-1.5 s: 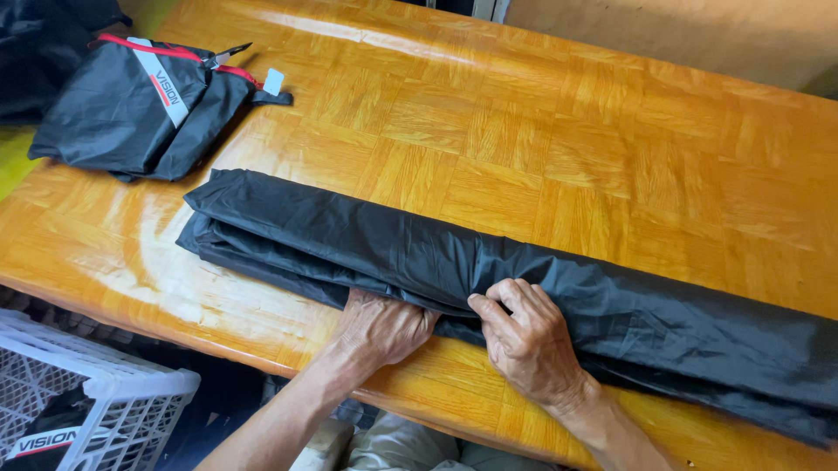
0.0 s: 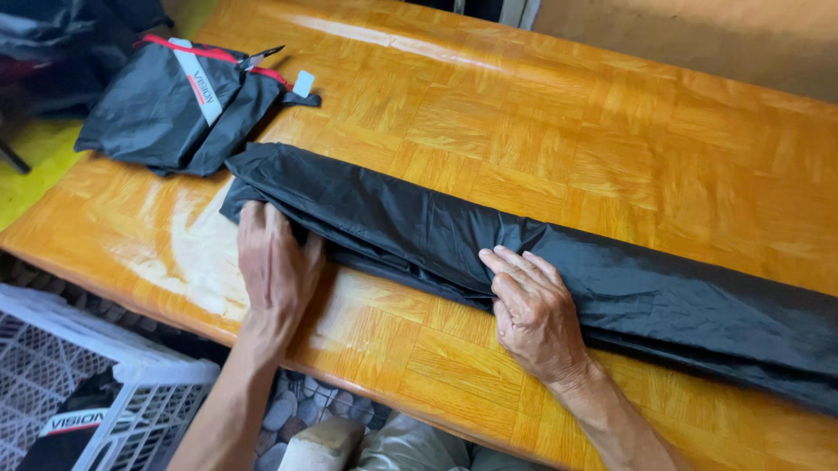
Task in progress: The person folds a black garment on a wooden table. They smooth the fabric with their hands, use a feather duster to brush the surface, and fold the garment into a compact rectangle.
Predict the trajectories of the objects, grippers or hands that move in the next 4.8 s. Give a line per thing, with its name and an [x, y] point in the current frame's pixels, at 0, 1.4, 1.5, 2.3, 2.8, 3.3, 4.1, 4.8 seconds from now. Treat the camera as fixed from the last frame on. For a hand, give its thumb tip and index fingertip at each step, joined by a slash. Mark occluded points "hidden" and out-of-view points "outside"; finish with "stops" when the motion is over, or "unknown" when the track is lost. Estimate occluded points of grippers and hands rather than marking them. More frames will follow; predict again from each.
black folded garment: [511, 268] [517, 267] [501, 264] [510, 265] [534, 274] [523, 269] [513, 269] [508, 269]
left hand: [324, 237]/[294, 220] [436, 285]/[484, 253] [436, 284]/[480, 255] [438, 283]/[486, 258] [493, 278]/[495, 229] [500, 264]/[491, 208] [503, 270]/[488, 206] [451, 232]/[415, 181]
right hand: [494, 293]/[496, 297] [528, 317]/[550, 283] [571, 324]/[572, 289] [659, 274]/[676, 240] [532, 255]/[561, 211] [542, 263]/[577, 220] [743, 298]/[821, 285] [501, 254]/[532, 208]

